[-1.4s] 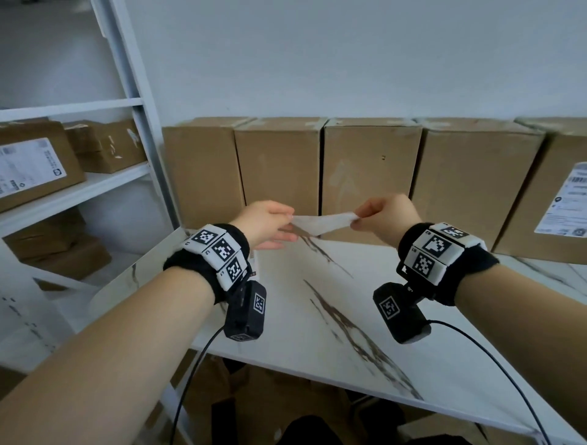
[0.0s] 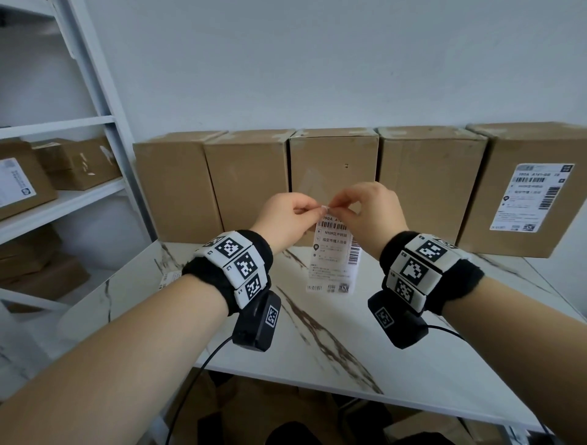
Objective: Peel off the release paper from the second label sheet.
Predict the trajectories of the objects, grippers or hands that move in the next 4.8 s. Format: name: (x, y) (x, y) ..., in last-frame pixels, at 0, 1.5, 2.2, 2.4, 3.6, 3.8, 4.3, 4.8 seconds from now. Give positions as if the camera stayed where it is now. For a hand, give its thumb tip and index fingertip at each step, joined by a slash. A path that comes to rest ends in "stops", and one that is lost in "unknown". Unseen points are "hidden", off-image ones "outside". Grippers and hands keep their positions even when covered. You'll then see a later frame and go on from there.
white printed shipping label: (334, 254) (345, 254) (330, 206) (331, 205) (355, 252) (358, 251) (349, 248) (344, 232)
translucent release paper: hidden (347, 256) hidden hidden (356, 251) (359, 250) (349, 246) (331, 229)
left hand: (327, 209)/(328, 211) (324, 199)/(325, 205) (333, 207)/(325, 204) (329, 210)/(327, 203) (337, 217)/(337, 211) (339, 214)/(337, 209) (334, 219)/(340, 208) (314, 219)/(323, 213)
right hand: (327, 203)/(329, 205) (336, 212)/(338, 216) (330, 217)/(335, 217) (334, 214)/(337, 215) (347, 213)/(344, 216) (344, 214)/(342, 219) (343, 217)/(343, 223) (362, 214)/(359, 214)

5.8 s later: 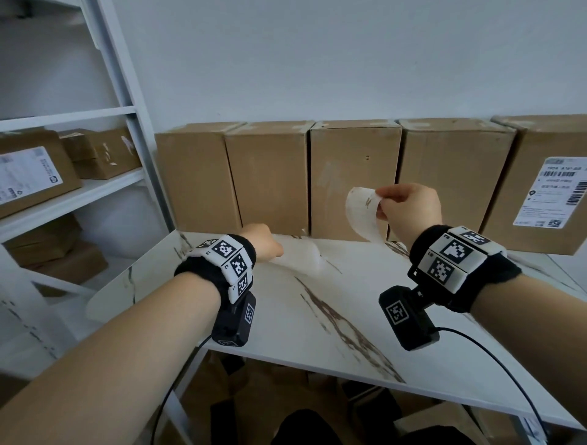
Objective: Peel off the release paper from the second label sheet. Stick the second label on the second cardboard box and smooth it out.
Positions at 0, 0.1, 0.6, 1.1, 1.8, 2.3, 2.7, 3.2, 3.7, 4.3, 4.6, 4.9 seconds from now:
white printed shipping label: (364, 214) (365, 222) (350, 231) (419, 195) (477, 185) (475, 184) (493, 179) (535, 167) (473, 181) (448, 209) (449, 212) (450, 217)
translucent release paper: (297, 254) (309, 262) (309, 262) (309, 262) (309, 262) (309, 262) (309, 262) (309, 262) (309, 262) hidden hidden hidden
brown cardboard box: (450, 179) (450, 179) (450, 179) (450, 179) (447, 183) (453, 180) (465, 200) (491, 232) (448, 233) (443, 223) stops
left hand: (275, 249)/(264, 258) (292, 240)/(279, 238) (350, 208)/(343, 213) (392, 176)/(390, 178) (421, 150)/(424, 117) (420, 160)/(431, 140) (448, 166)/(446, 133) (460, 143)/(457, 101) (418, 221)/(402, 117) (430, 184)/(401, 116) (426, 174)/(400, 118) (429, 169)/(398, 117)
right hand: (390, 204)/(374, 192) (380, 205)/(368, 193) (366, 198)/(357, 183) (438, 178)/(437, 185) (474, 160)/(476, 169) (489, 158)/(488, 161) (521, 147)/(520, 154) (576, 119)/outside (508, 141)/(515, 158) (475, 188)/(470, 193) (472, 187)/(477, 200) (478, 190)/(481, 203)

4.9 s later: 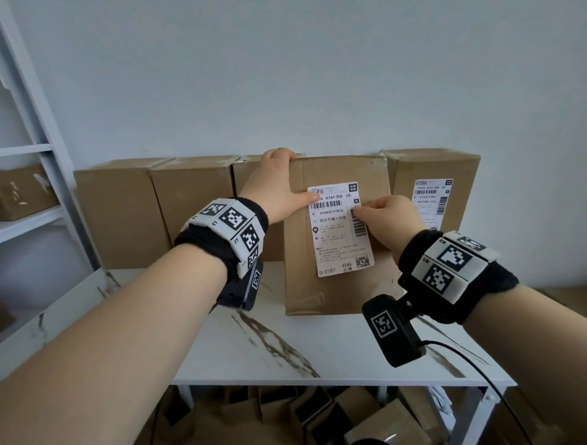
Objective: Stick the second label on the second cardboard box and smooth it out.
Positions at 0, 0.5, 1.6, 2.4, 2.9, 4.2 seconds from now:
right hand: (356, 207)/(356, 217) (357, 211)/(355, 217) (352, 210)/(359, 210) (356, 210)/(357, 218) (354, 207)/(357, 219) (342, 199)/(383, 167)

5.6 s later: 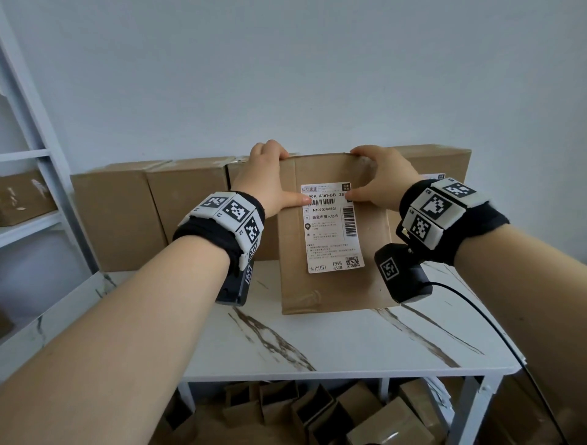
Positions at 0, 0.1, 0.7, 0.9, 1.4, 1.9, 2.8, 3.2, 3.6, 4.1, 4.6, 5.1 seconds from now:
left hand: (312, 197)/(285, 155) (314, 208)/(285, 158) (314, 189)/(286, 158) (312, 183)/(287, 158) (322, 185)/(286, 158) (323, 219)/(285, 162) (314, 256)/(285, 152) stops
right hand: (345, 192)/(352, 149) (345, 203)/(353, 149) (332, 196)/(354, 151) (318, 184)/(354, 154) (326, 184)/(355, 151) (336, 218)/(355, 151) (316, 265)/(327, 156) (310, 269)/(320, 171) (352, 266)/(331, 174) (338, 266)/(331, 176) (347, 261)/(335, 174) (341, 213)/(347, 141)

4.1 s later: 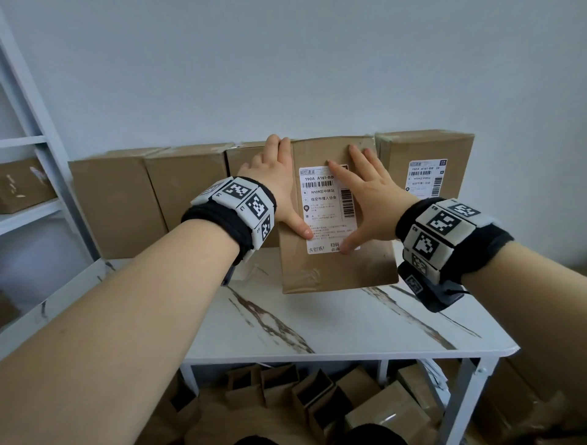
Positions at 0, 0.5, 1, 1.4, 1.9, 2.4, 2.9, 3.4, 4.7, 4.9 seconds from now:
left hand: (311, 238)/(283, 136) (312, 237)/(283, 136) (312, 237)/(283, 137) (314, 224)/(283, 143) (315, 170)/(286, 143) (315, 210)/(285, 146) (317, 243)/(284, 134) (316, 241)/(284, 134) (311, 200)/(283, 143) (312, 187)/(284, 146)
right hand: (338, 251)/(331, 160) (346, 246)/(335, 158) (341, 198)/(347, 125) (341, 165)/(348, 130) (320, 169)/(351, 137) (332, 194)/(350, 133) (328, 244)/(350, 133) (323, 244)/(346, 142) (325, 214)/(350, 143) (322, 204)/(362, 119)

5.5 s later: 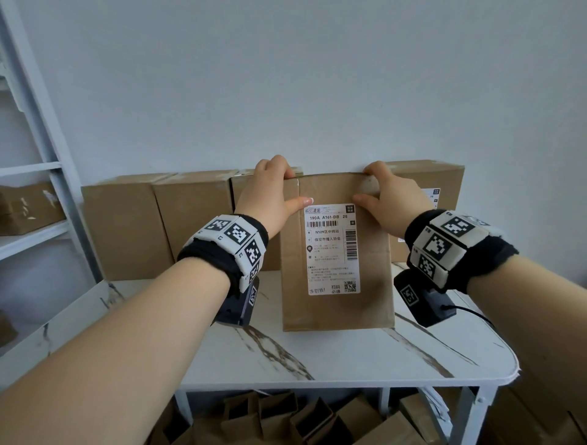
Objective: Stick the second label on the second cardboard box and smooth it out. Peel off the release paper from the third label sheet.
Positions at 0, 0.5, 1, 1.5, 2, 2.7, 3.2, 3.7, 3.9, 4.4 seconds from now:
white printed shipping label: (332, 249) (348, 249) (351, 243) (354, 243) (354, 239) (345, 220) stops
brown cardboard box: (337, 251) (350, 238) (353, 233) (356, 232) (356, 228) (348, 214) (347, 213) (348, 209) stops
left hand: (312, 198)/(291, 177) (330, 213)/(315, 191) (335, 209)/(320, 189) (338, 208)/(323, 188) (352, 219)/(354, 172) (345, 203)/(338, 173) (341, 205)/(337, 178) (343, 197)/(336, 153) (315, 178)/(310, 153) (184, 249)/(182, 254)
right hand: (354, 194)/(364, 175) (374, 206)/(385, 189) (378, 202)/(390, 189) (382, 202)/(392, 187) (395, 169)/(399, 159) (404, 193)/(397, 168) (405, 188)/(397, 168) (405, 186)/(396, 165) (394, 182)/(391, 156) (244, 245)/(253, 246)

